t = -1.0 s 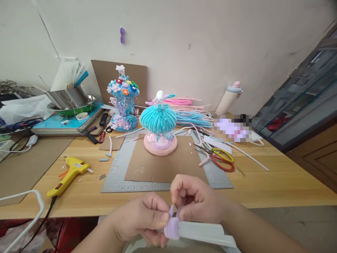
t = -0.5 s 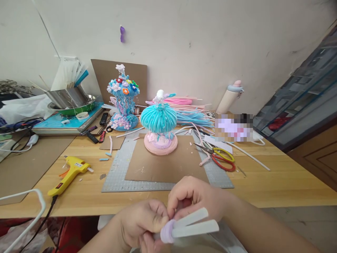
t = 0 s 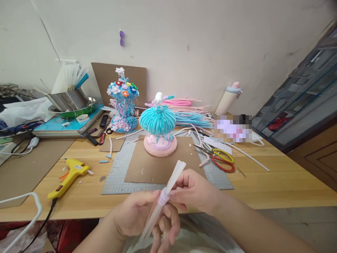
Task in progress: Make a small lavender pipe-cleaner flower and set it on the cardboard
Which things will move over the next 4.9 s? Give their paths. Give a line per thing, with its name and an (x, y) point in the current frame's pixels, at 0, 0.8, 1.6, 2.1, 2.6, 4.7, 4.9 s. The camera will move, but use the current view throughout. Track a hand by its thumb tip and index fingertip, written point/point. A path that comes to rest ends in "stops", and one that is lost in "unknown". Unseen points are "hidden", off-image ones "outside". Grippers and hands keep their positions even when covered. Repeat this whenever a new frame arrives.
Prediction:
lavender pipe cleaner: (164, 198) (168, 190) (169, 191) (163, 185) (165, 189) (220, 177) (193, 174)
pair of translucent white sticks: (159, 208) (162, 206) (169, 189) (160, 200) (162, 195) (125, 184) (117, 157)
left hand: (165, 189)/(180, 226) (170, 187)/(171, 201) (169, 193)/(169, 203) (166, 184)/(164, 199) (164, 188)/(164, 200) (120, 194)/(120, 200) (113, 167)/(115, 167)
right hand: (166, 196)/(166, 202) (174, 196)/(168, 191) (171, 190)/(175, 196) (173, 193)/(170, 193) (170, 193)/(171, 200) (213, 164)/(212, 164) (191, 165)/(185, 160)

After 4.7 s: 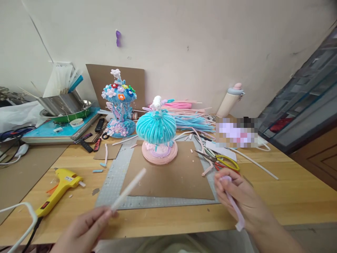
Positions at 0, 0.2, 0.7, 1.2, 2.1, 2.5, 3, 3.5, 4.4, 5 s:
lavender pipe cleaner: (229, 193) (197, 189) (175, 201) (170, 189) (167, 206) (165, 203) (168, 198) (169, 198) (169, 203) (168, 205)
pair of translucent white sticks: (120, 200) (112, 167) (117, 167) stops
left hand: (113, 213)/(114, 219) (106, 180)/(110, 179) (167, 203)/(172, 200) (167, 186)/(168, 187) (170, 209)/(168, 199) (169, 206)/(166, 202) (166, 202)/(165, 197) (168, 204)/(164, 198) (170, 205)/(174, 201) (173, 205)/(170, 212)
right hand: (220, 178)/(218, 177) (194, 179)/(187, 171) (173, 200)/(166, 193) (188, 187)/(176, 187) (175, 209)/(178, 216) (169, 205)/(173, 204) (174, 203)/(175, 204) (177, 197)/(176, 192) (171, 193)/(171, 193) (173, 193)/(179, 202)

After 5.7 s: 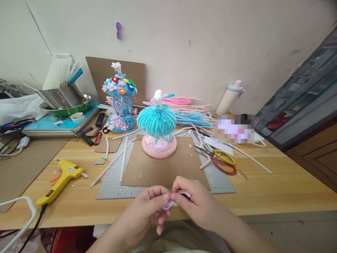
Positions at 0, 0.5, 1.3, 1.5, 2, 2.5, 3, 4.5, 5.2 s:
lavender pipe cleaner: (170, 203) (174, 207) (168, 210) (167, 207) (167, 209) (172, 214) (164, 203) (170, 217) (169, 214)
left hand: (173, 196)/(173, 203) (174, 210)/(170, 221) (169, 210)/(164, 224) (168, 207)/(164, 219) (167, 212)/(165, 218) (164, 219)/(172, 218) (171, 203)/(164, 215) (167, 220)/(167, 223) (172, 213)/(169, 228)
right hand: (171, 194)/(176, 201) (176, 191)/(186, 205) (169, 219)/(174, 222) (175, 208)/(173, 219) (179, 213)/(181, 225) (176, 213)/(181, 217) (176, 210)/(178, 218) (174, 219)/(177, 224) (175, 216)/(182, 222)

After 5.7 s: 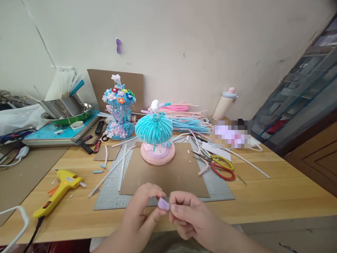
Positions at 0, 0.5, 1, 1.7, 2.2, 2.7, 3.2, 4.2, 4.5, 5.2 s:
lavender pipe cleaner: (164, 204) (160, 197) (169, 174) (166, 179) (166, 178) (169, 174) (166, 175) (167, 174) stops
left hand: (164, 205)/(165, 198) (166, 199)/(167, 195) (168, 176)/(171, 174) (163, 177)/(167, 180) (164, 178)/(167, 179) (171, 176)/(168, 178) (170, 175)/(165, 179) (172, 177)/(164, 176) (172, 173)/(167, 179) (169, 171)/(165, 178)
right hand: (171, 207)/(176, 218) (173, 197)/(169, 196) (169, 175)/(173, 176) (168, 181)/(168, 180) (168, 177)/(167, 179) (174, 176)/(175, 181) (171, 177)/(170, 182) (170, 174)/(169, 177) (168, 175)/(169, 177) (168, 181)/(167, 179)

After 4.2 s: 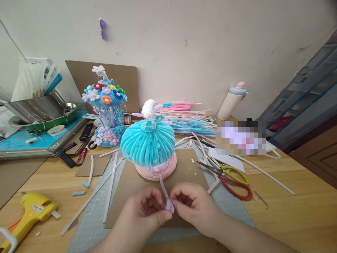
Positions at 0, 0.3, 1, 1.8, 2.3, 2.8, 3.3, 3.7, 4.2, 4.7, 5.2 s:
lavender pipe cleaner: (169, 204) (170, 208) (170, 209) (169, 206) (170, 208) (169, 207) (173, 213) (172, 217) (176, 220) (167, 210) (165, 211)
left hand: (176, 214)/(165, 211) (175, 212)/(169, 218) (172, 204)/(165, 213) (168, 201)/(164, 214) (170, 207)/(166, 207) (169, 211)/(165, 216) (172, 209)/(170, 213) (173, 212)/(169, 218) (174, 221)/(169, 224) (182, 237)/(173, 207) (161, 215)/(168, 215)
right hand: (172, 202)/(171, 206) (170, 206)/(172, 209) (170, 215)/(169, 213) (166, 210)/(169, 208) (169, 201)/(169, 205) (169, 198)/(170, 202) (173, 201)/(168, 202) (175, 229)/(174, 209) (170, 225)/(178, 214) (171, 215)/(172, 214) (173, 216)/(169, 216)

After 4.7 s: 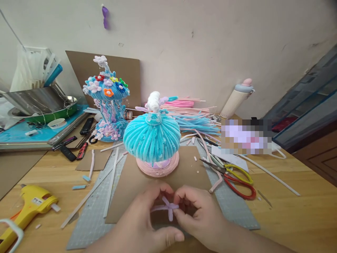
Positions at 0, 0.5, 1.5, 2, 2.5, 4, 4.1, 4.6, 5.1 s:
lavender pipe cleaner: (170, 207) (168, 207) (173, 211) (173, 216) (172, 213) (168, 198) stops
left hand: (186, 236)/(177, 204) (164, 211)/(171, 212) (177, 216)/(169, 214) (181, 227)/(175, 213) (178, 218)/(166, 208) (171, 196)/(168, 198) (171, 196)/(168, 197) (175, 199)/(169, 201) (175, 197)/(172, 202)
right hand: (173, 212)/(174, 211) (175, 213)/(171, 213) (177, 211)/(176, 209) (177, 215)/(178, 216) (175, 213)/(176, 213) (167, 206)/(167, 207) (169, 200)/(169, 205) (170, 200)/(171, 206) (169, 198)/(170, 203)

